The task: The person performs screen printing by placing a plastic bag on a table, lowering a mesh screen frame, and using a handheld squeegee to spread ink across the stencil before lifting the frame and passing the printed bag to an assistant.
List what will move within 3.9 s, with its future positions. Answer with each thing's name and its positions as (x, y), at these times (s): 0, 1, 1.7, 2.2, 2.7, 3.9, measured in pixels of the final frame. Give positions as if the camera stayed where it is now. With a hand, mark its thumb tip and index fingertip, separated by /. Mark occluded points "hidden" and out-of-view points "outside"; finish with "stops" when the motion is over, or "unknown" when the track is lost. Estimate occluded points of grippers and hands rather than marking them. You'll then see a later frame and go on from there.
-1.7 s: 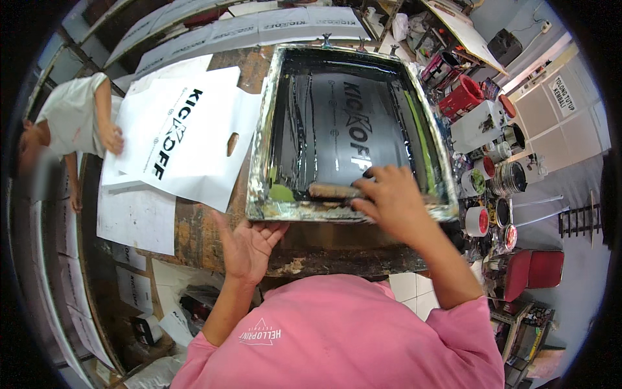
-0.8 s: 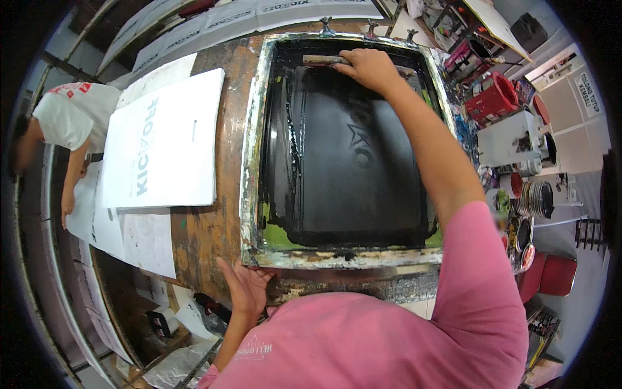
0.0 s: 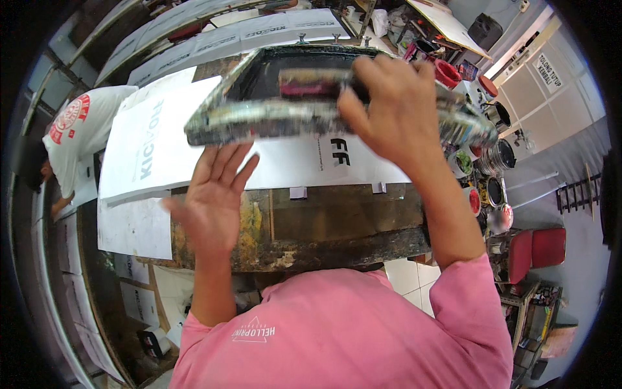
wooden-handled squeegee: (350, 86) hidden (347, 8) (341, 199) (325, 79) (355, 38)
ink-stained mesh screen frame: (335, 92) (286, 18) (302, 37) (319, 127) (324, 131) (337, 70)
white KICKOFF plastic bag: (326, 156) (319, 122) (174, 156) (174, 152) (174, 152) hidden
left hand: (155, 202)/(212, 144) (295, 151)/(268, 133) (154, 165)/(135, 155) (234, 215)/(268, 208) (225, 238)/(259, 228) (289, 192)/(255, 157)
right hand: (341, 90)/(363, 81) outside (360, 18)/outside (336, 212)/(332, 189) (313, 83)/(319, 76) (349, 36)/(365, 28)

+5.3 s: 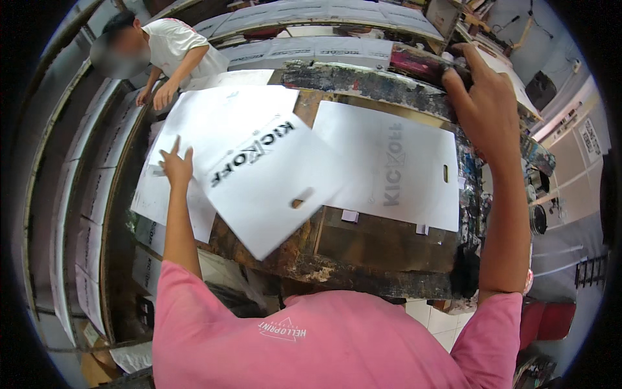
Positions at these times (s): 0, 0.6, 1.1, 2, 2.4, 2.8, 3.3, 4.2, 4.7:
wooden-handled squeegee: (445, 68) (388, 229) (396, 112) (428, 132) (432, 110) (436, 83) (439, 53) (387, 219) (395, 112)
ink-stained mesh screen frame: (408, 89) (387, 162) (385, 168) (419, 143) (415, 82) (415, 71) (391, 69) (385, 158) (385, 166)
white KICKOFF plastic bag: (260, 167) (219, 139) (219, 139) hidden hidden hidden hidden hidden hidden
white KICKOFF plastic bag: (387, 163) (387, 163) (387, 163) (387, 163) (388, 166) (395, 153) (291, 165) (243, 136) (243, 136)
left hand: (194, 147)/(180, 133) (278, 221)/(309, 227) (263, 237)/(298, 239) (216, 189)/(296, 148) (342, 229)/(316, 190) (340, 165)/(331, 151) (209, 160)/(202, 149) (280, 227)/(307, 228) (260, 232)/(297, 234)
right hand: (449, 74)/(458, 53) (376, 237)/(379, 217) (382, 113)/(389, 109) (428, 138)/(443, 129) (442, 46)/(458, 80) (448, 33)/(458, 54) (453, 55)/(462, 50) (379, 233)/(380, 210) (381, 112)/(386, 107)

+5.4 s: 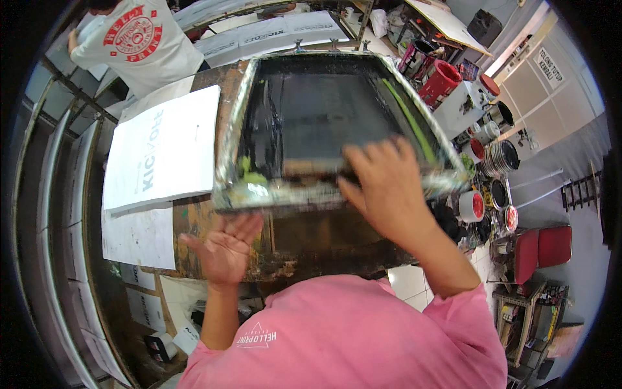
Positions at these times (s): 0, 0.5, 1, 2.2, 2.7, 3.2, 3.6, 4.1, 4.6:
wooden-handled squeegee: (350, 170) (325, 19) hidden (325, 75) (331, 139) (343, 196) (333, 112) hidden hidden
ink-stained mesh screen frame: (332, 126) (308, 51) (291, 18) (326, 136) (325, 143) (331, 140) (325, 118) (292, 37) (276, 28)
white KICKOFF plastic bag: hidden (323, 138) (323, 127) (182, 159) (182, 159) (182, 159) (182, 159) hidden hidden
white KICKOFF plastic bag: hidden hidden hidden hidden hidden hidden (319, 177) (322, 132) (269, 136)
left hand: (178, 235)/(229, 202) (294, 216)/(258, 184) (248, 160)/(232, 148) (229, 234)/(257, 231) (220, 239)/(255, 235) (222, 227)/(257, 221) (186, 228)/(222, 174) (294, 192)/(266, 168) (187, 174)/(176, 162)
right hand: (340, 180)/(350, 158) outside/(366, 25) outside/(352, 4) (316, 78)/(311, 69) (320, 149)/(321, 135) (326, 205)/(336, 188) (330, 124)/(349, 101) outside/(359, 5) outside

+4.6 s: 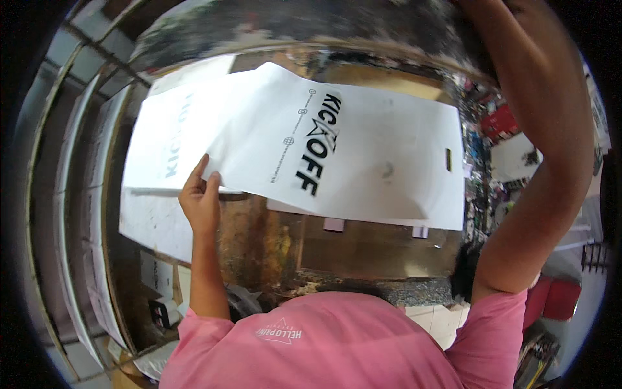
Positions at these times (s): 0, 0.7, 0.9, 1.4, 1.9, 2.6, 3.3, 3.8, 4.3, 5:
wooden-handled squeegee: hidden (431, 28) (437, 100) (376, 239) (388, 100) (390, 236) hidden hidden (457, 17) (384, 81)
ink-stained mesh screen frame: (350, 27) (359, 63) (365, 116) (364, 157) (364, 152) (383, 164) (417, 69) (436, 42) (419, 60) (374, 152)
white KICKOFF plastic bag: (316, 148) (210, 154) (184, 173) (184, 173) (184, 173) (184, 173) hidden hidden hidden hidden
white KICKOFF plastic bag: hidden (320, 208) (320, 208) hidden hidden hidden (377, 157) (351, 147) (219, 141) (210, 133)
left hand: (215, 173)/(205, 157) (138, 151)/(121, 142) (251, 229)/(256, 165) (270, 238)/(298, 230) (258, 254)/(296, 241) (216, 251)/(273, 251) (328, 231)/(299, 190) (243, 169)/(229, 148) (168, 145)/(139, 135) (260, 242)/(288, 238)
right hand: (480, 6)/(486, 14) (454, 33)/(469, 3) (453, 111)/(468, 48) (370, 251)/(369, 228) (378, 104)/(382, 91) (382, 246)/(391, 222) outside/(493, 70) outside/(506, 48) (461, 1)/(473, 12) (381, 85)/(375, 72)

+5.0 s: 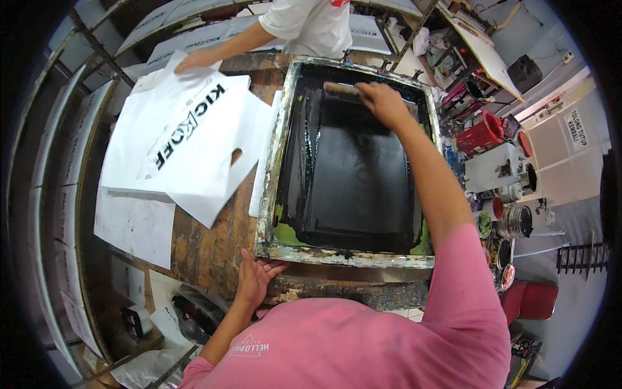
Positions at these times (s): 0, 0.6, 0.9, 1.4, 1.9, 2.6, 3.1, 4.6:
wooden-handled squeegee: (367, 95) (361, 180) (358, 239) (390, 179) (405, 128) (421, 43) (373, 230) (375, 245)
ink-stained mesh screen frame: (355, 163) (352, 173) (358, 174) (385, 184) (393, 91) (366, 77) (353, 170) (372, 177)
white KICKOFF plastic bag: (370, 205) (370, 205) (370, 205) (370, 205) (360, 172) (253, 163) (176, 179) (176, 179)
left hand: (241, 249)/(267, 246) (228, 247)/(264, 246) (231, 242)/(268, 239) (175, 254)/(238, 205) (312, 227)/(286, 190) (160, 177)/(149, 161) (216, 250)/(270, 225) (201, 250)/(257, 246)
right hand: (364, 99)/(359, 86) (350, 189)/(355, 173) (344, 247)/(355, 235) (391, 192)/(411, 168) (458, 25)/(470, 72) (449, 58)/(454, 38) (371, 240)/(375, 214) (362, 251)/(373, 232)

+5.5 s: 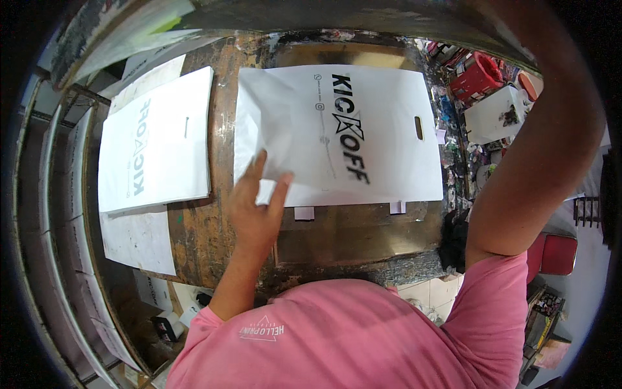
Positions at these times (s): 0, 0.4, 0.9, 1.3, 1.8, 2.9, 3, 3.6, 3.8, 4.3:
wooden-handled squeegee: hidden hidden (390, 87) (343, 75) (340, 91) (356, 110) (355, 94) (352, 48) (350, 31) outside
ink-stained mesh screen frame: (311, 15) (280, 0) (307, 103) (335, 134) (335, 138) (332, 148) (328, 144) (304, 33) (309, 26) (291, 60)
white KICKOFF plastic bag: (338, 134) (274, 151) (176, 152) (176, 152) (176, 152) hidden hidden hidden hidden hidden
white KICKOFF plastic bag: hidden hidden (333, 169) (333, 169) (333, 169) (333, 169) (333, 169) (338, 137) (340, 138) (234, 160)
left hand: (285, 184)/(258, 156) (180, 191)/(166, 172) (217, 240)/(204, 175) (230, 241)/(265, 227) (225, 250)/(265, 243) (245, 250)/(246, 188) (269, 235)/(250, 181) (305, 222)/(265, 185) (289, 180)/(261, 153) (148, 203)/(139, 189)
right hand: outside outside (394, 104)/(410, 46) (345, 87)/(334, 70) (327, 98)/(330, 84) (366, 141)/(390, 98) (365, 121)/(388, 73) outside outside outside

